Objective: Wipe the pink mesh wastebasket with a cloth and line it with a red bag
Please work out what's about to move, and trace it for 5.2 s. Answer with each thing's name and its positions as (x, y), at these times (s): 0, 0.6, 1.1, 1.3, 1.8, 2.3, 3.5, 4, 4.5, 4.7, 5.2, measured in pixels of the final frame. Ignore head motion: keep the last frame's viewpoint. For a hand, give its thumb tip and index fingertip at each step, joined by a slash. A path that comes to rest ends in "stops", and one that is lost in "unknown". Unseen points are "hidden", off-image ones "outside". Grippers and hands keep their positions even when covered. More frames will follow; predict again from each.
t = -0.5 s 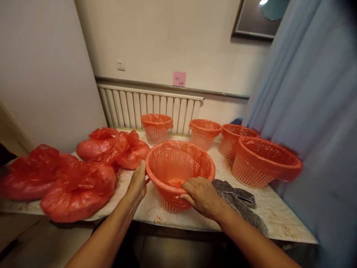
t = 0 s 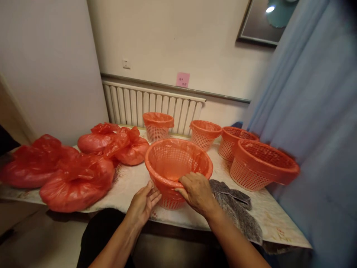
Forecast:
left hand: (154, 183)/(155, 185) (164, 194)/(161, 185) (176, 185)/(182, 179) (179, 186)/(180, 183) (178, 186)/(176, 185) (173, 186)/(178, 178) (182, 190)/(182, 185) (176, 183)/(176, 183) (178, 187)/(180, 185) (179, 187)/(178, 187) (170, 182)/(172, 180)
right hand: (175, 189)/(182, 186) (175, 189)/(182, 185) (175, 187)/(183, 185) (181, 189)/(186, 184) (191, 189)/(193, 184) (177, 184)/(183, 187) (179, 187)/(182, 188) (198, 186)/(197, 181) (182, 187)/(186, 188) (188, 189)/(189, 185) (194, 186)/(195, 182)

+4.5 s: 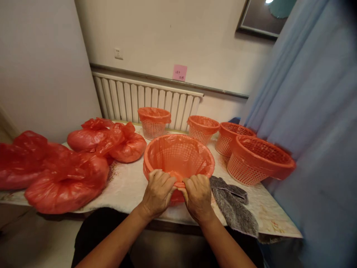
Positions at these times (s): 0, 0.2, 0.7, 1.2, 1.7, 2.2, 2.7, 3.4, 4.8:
left hand: (176, 186)/(178, 183) (177, 186)/(176, 185) (168, 181)/(169, 179) (174, 184)/(176, 183) (169, 181)/(171, 180) (176, 186)/(177, 186) (172, 181)/(174, 181) (178, 184)/(178, 184) (175, 182)/(177, 181)
right hand: (181, 186)/(185, 187) (186, 188)/(188, 183) (193, 185)/(194, 180) (180, 186)/(184, 186) (199, 184)/(198, 177) (178, 187)/(183, 188) (198, 185)/(197, 180) (189, 186)/(192, 183) (197, 184)/(197, 179)

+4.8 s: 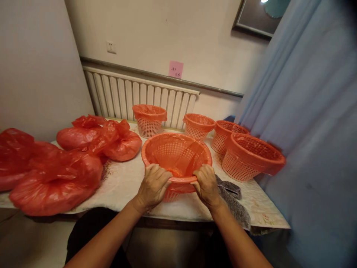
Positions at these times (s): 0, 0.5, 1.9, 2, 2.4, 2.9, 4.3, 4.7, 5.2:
left hand: (171, 180)/(173, 179) (175, 183)/(175, 182) (173, 180)/(174, 179) (175, 182)/(177, 177) (178, 182)/(175, 183) (175, 180)/(173, 181) (168, 180)/(168, 179) (171, 181)/(178, 172) (175, 181)/(178, 178)
right hand: (192, 181)/(192, 177) (178, 183)/(181, 183) (196, 176)/(194, 175) (191, 178)/(190, 179) (185, 180)/(186, 179) (210, 178)/(213, 168) (189, 183)/(187, 177) (178, 179)/(181, 181) (193, 183)/(192, 177)

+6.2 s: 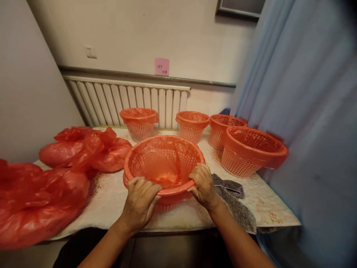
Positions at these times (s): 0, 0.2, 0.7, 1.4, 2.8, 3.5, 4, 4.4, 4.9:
left hand: (157, 195)/(162, 190) (158, 194)/(162, 190) (151, 195)/(158, 184) (164, 197)/(166, 195) (161, 195)/(165, 192) (164, 201)/(167, 198) (164, 202)/(168, 199) (164, 199)/(167, 196) (163, 194)/(167, 192)
right hand: (189, 190)/(188, 180) (188, 191)/(188, 181) (174, 196)/(181, 193) (186, 188)/(188, 185) (178, 189)/(182, 190) (168, 197)/(171, 199) (168, 198)/(170, 200) (177, 194)/(179, 191) (199, 177)/(196, 165)

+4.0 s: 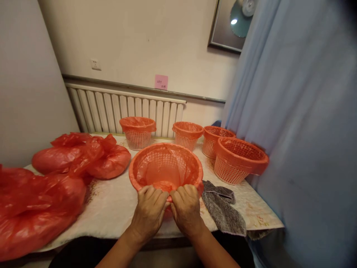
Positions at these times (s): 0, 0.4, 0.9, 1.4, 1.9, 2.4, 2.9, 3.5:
pink mesh wastebasket with red liner: (166, 176) (166, 176) (165, 178) (167, 178) (187, 155) (198, 155) stops
left hand: (167, 200)/(170, 199) (167, 197)/(169, 196) (166, 194)/(169, 192) (157, 196)/(158, 181) (136, 200)/(135, 196) unknown
right hand: (170, 197)/(171, 200) (178, 194)/(179, 193) (196, 180)/(194, 169) (188, 190)/(185, 189) (203, 163)/(200, 164) (208, 158)/(206, 158) (206, 156)/(205, 156) (205, 157)/(204, 157)

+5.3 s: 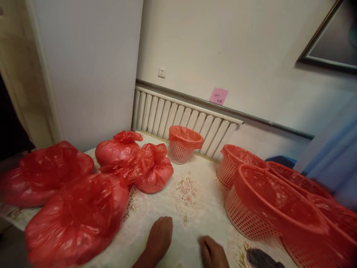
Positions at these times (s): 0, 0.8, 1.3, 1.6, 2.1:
pink mesh wastebasket with red liner: (184, 144) (183, 144) (194, 150) (210, 170) (229, 238)
left hand: (169, 224)/(171, 228) (170, 222)/(173, 225) (170, 219)/(173, 223) (169, 219)/(172, 222) (161, 241)/(167, 240)

